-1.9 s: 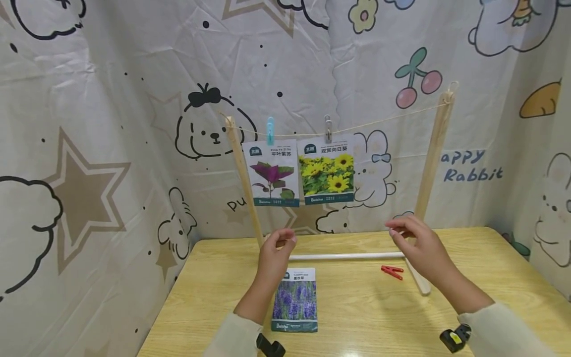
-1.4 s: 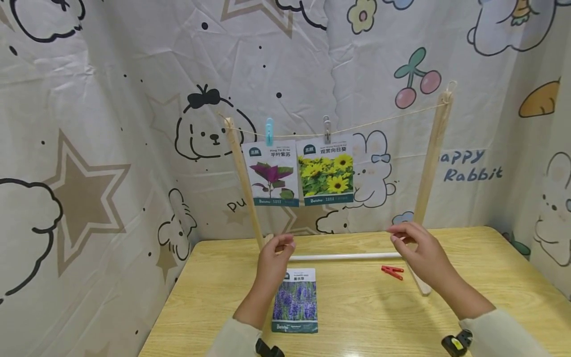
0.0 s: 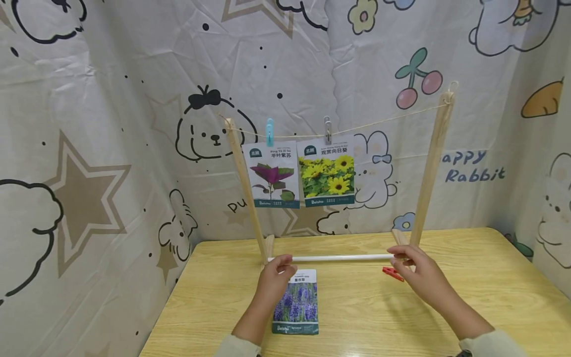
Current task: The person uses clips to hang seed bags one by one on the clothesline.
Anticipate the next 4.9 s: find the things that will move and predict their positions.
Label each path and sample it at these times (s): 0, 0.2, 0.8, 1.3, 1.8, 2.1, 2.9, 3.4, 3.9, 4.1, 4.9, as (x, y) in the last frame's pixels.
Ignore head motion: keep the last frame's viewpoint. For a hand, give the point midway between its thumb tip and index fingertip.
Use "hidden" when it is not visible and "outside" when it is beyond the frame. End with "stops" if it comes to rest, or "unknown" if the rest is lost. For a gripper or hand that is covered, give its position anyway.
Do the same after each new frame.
left hand: (294, 259) (294, 262) (290, 273) (286, 276) (286, 280) stops
right hand: (385, 253) (385, 255) (385, 265) (389, 267) (389, 269) stops

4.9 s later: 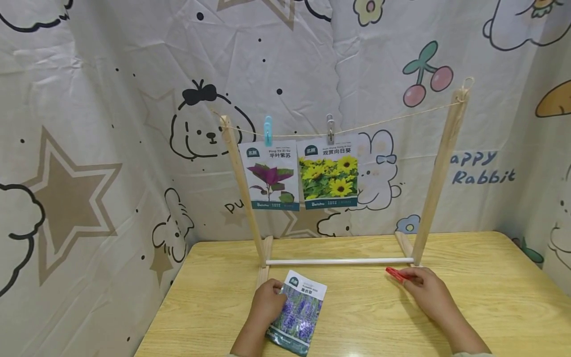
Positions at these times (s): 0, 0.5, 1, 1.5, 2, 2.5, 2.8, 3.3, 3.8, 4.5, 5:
lavender seed packet: (297, 311) (300, 307) (302, 303) (307, 296) (310, 291) (312, 287) (311, 282) (309, 276) (310, 273) (314, 269) (315, 266)
red clothespin: (397, 274) (395, 275) (394, 275) (394, 274) (395, 272) (396, 270) (397, 269) (397, 266) (399, 262) (403, 258) (404, 255)
left hand: (283, 289) (284, 288) (286, 287) (288, 283) (291, 279) (294, 275) (293, 272) (291, 267) (292, 265) (295, 261) (297, 257)
right hand: (396, 275) (395, 274) (394, 271) (395, 268) (396, 265) (397, 262) (397, 261) (398, 259) (402, 256) (406, 252) (408, 250)

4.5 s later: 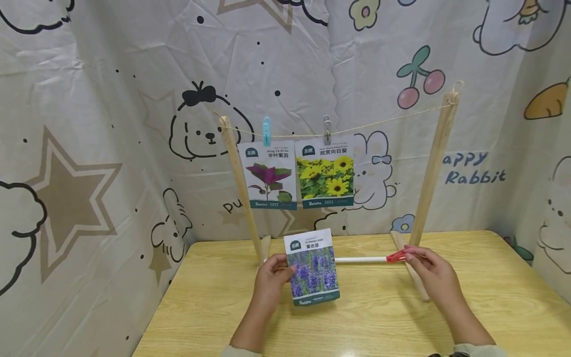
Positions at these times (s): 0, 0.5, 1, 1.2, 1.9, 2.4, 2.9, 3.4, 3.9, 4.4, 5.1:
lavender seed packet: (311, 267) (313, 264) (313, 259) (313, 257) (317, 254) (316, 252) (318, 252) (321, 250) (322, 249) (323, 243) (328, 238)
red clothespin: (398, 256) (399, 253) (402, 251) (402, 250) (404, 244) (407, 239) (409, 236) (412, 231) (414, 226) (413, 219) (415, 212)
left hand: (293, 259) (295, 256) (295, 252) (294, 250) (298, 247) (297, 245) (297, 245) (300, 241) (302, 239) (302, 234) (307, 230)
right hand: (401, 250) (403, 248) (406, 244) (406, 243) (408, 238) (412, 231) (414, 228) (417, 223) (418, 218) (418, 213) (418, 207)

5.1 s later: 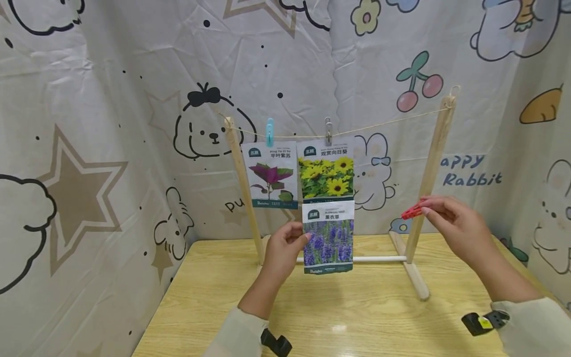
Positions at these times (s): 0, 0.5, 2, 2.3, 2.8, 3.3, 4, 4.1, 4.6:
lavender seed packet: (328, 237) (333, 234) (345, 222) (346, 220) (349, 219) (353, 213) (360, 208) (361, 207) (364, 205)
red clothespin: (412, 212) (412, 204) (413, 183) (414, 178) (412, 169) (413, 159) (413, 147) (413, 146) (416, 135)
left hand: (307, 228) (311, 225) (322, 214) (322, 212) (325, 211) (329, 205) (337, 200) (337, 199) (340, 196)
right hand: (416, 207) (416, 202) (417, 180) (417, 176) (416, 168) (416, 160) (418, 148) (418, 146) (421, 136)

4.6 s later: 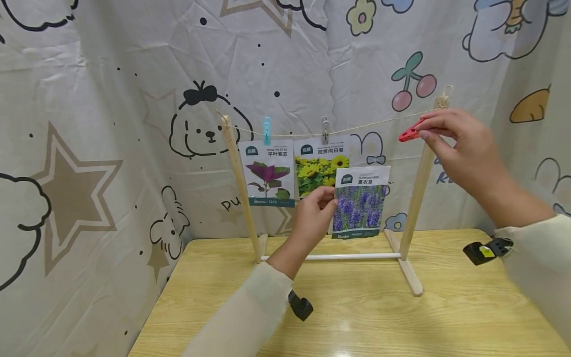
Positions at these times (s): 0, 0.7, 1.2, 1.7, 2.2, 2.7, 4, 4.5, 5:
lavender seed packet: (360, 202) (360, 195) (364, 190) (366, 187) (369, 182) (372, 180) (380, 175) stops
red clothespin: (410, 134) (410, 120) (404, 114) (402, 115) (399, 118) (395, 122) (392, 130) stops
left hand: (336, 194) (337, 188) (340, 183) (343, 180) (344, 176) (348, 173) (355, 167) stops
right hand: (416, 134) (414, 118) (409, 112) (405, 112) (399, 113) (396, 115) (391, 122) (390, 124) (388, 125)

